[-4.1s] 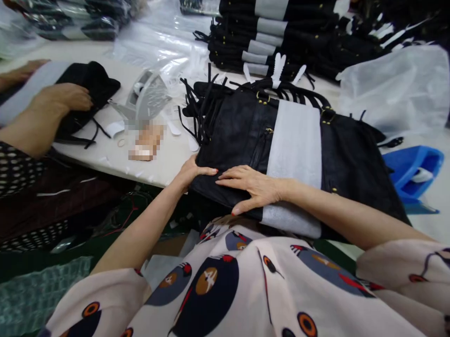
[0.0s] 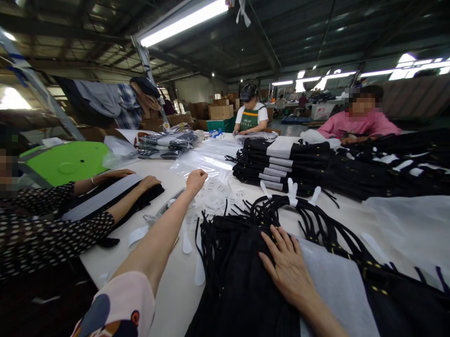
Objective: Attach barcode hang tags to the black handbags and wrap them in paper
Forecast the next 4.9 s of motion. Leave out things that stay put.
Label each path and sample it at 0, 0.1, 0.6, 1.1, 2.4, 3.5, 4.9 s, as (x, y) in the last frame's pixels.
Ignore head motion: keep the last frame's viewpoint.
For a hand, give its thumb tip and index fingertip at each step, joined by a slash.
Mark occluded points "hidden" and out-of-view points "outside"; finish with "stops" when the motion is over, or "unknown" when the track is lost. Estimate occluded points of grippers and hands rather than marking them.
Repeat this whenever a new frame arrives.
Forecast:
grey barcode hang tag: hidden hidden hidden hidden (295, 254) (310, 254) hidden
left hand: (206, 175)/(206, 177) (206, 179)/(207, 180) (204, 195)/(205, 194) (221, 187)/(221, 182) (294, 187)/(295, 199) (271, 233)/(278, 226) (275, 241)/(277, 241)

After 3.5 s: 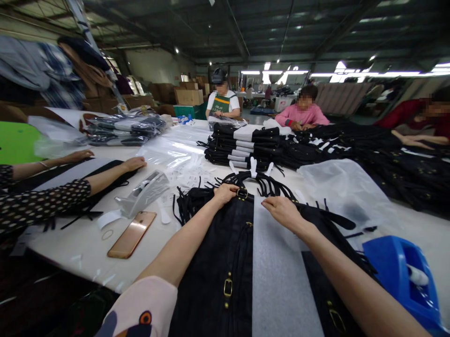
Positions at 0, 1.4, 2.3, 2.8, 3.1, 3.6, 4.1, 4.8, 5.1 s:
grey barcode hang tag: (259, 201) hidden (245, 217) (245, 219) (243, 218) (239, 217) (240, 218) stops
left hand: (235, 194)/(240, 190) (236, 196)/(237, 196) (239, 202)/(238, 203) (239, 202)/(238, 203) (238, 202)/(238, 203) (238, 203)/(238, 204) (238, 203)/(238, 204) (241, 208)/(242, 208) (241, 207)/(243, 205)
right hand: (263, 202)/(262, 206) (247, 217)/(242, 214) (242, 221)/(240, 213) (243, 225)/(244, 214) (245, 218)/(245, 220) (239, 219)/(242, 219) (244, 216)/(244, 220) (244, 205)/(243, 206) (244, 203)/(241, 205)

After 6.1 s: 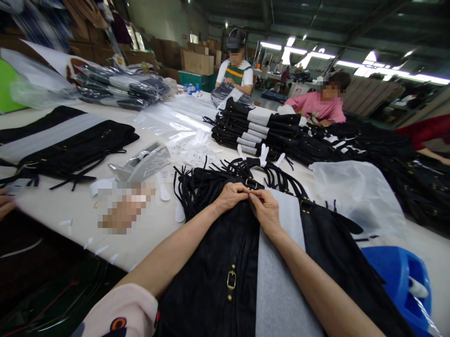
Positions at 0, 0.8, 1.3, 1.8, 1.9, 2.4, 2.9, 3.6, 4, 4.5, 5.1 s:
grey barcode hang tag: hidden (255, 212) (255, 212) hidden hidden hidden hidden (253, 198) (234, 213) stops
glossy white hang tag: hidden hidden hidden hidden hidden hidden hidden hidden hidden (401, 282) (358, 261)
left hand: (249, 196)/(252, 195) (248, 191)/(251, 192) (247, 193)/(251, 195) (246, 193)/(249, 196) (247, 193)/(249, 196) (246, 193)/(248, 198) (245, 195)/(247, 198) (253, 187)/(254, 180) (247, 203)/(255, 190) (243, 201)/(258, 190) (243, 201)/(258, 190)
right hand: (252, 194)/(250, 194) (256, 191)/(254, 193) (255, 192)/(252, 193) (252, 194)/(250, 195) (252, 194)/(250, 195) (251, 194)/(250, 196) (251, 194)/(248, 197) (236, 217)/(233, 215) (273, 219)/(270, 213) (338, 262)/(326, 257) (357, 272)/(356, 265)

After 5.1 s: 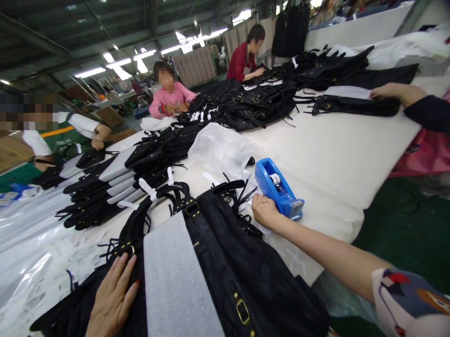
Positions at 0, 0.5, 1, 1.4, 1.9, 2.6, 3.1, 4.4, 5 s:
glossy white hang tag: (252, 198) (254, 198) (258, 196) (158, 234) (123, 268) (106, 298) hidden hidden (153, 262)
left hand: (133, 285)/(133, 259) (136, 284)/(130, 261) (137, 282)/(133, 260) (123, 284)/(128, 258) (97, 283)/(105, 280) (88, 284)/(95, 275) (117, 267)/(125, 252) (115, 266)/(125, 253) (99, 271)/(104, 268)
right hand: (258, 206)/(257, 199) (260, 202)/(256, 203) (261, 191)/(261, 193) (147, 236)/(160, 228) (117, 266)/(134, 257) (79, 299)/(98, 291) (122, 254)/(135, 257) (120, 257)/(139, 244) (119, 260)/(129, 258)

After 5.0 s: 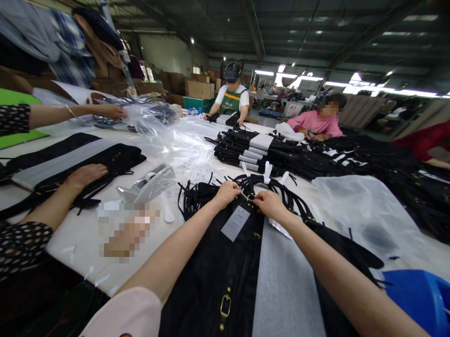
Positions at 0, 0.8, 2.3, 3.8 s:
glossy white hang tag: (279, 227) hidden (268, 208) (242, 209)
left hand: (240, 193)/(242, 194) (238, 194)/(239, 186) (244, 199)/(239, 198) (243, 209)/(244, 204)
right hand: (254, 200)/(255, 204) (243, 193)/(241, 194) (262, 206)/(264, 207) (245, 209)/(244, 211)

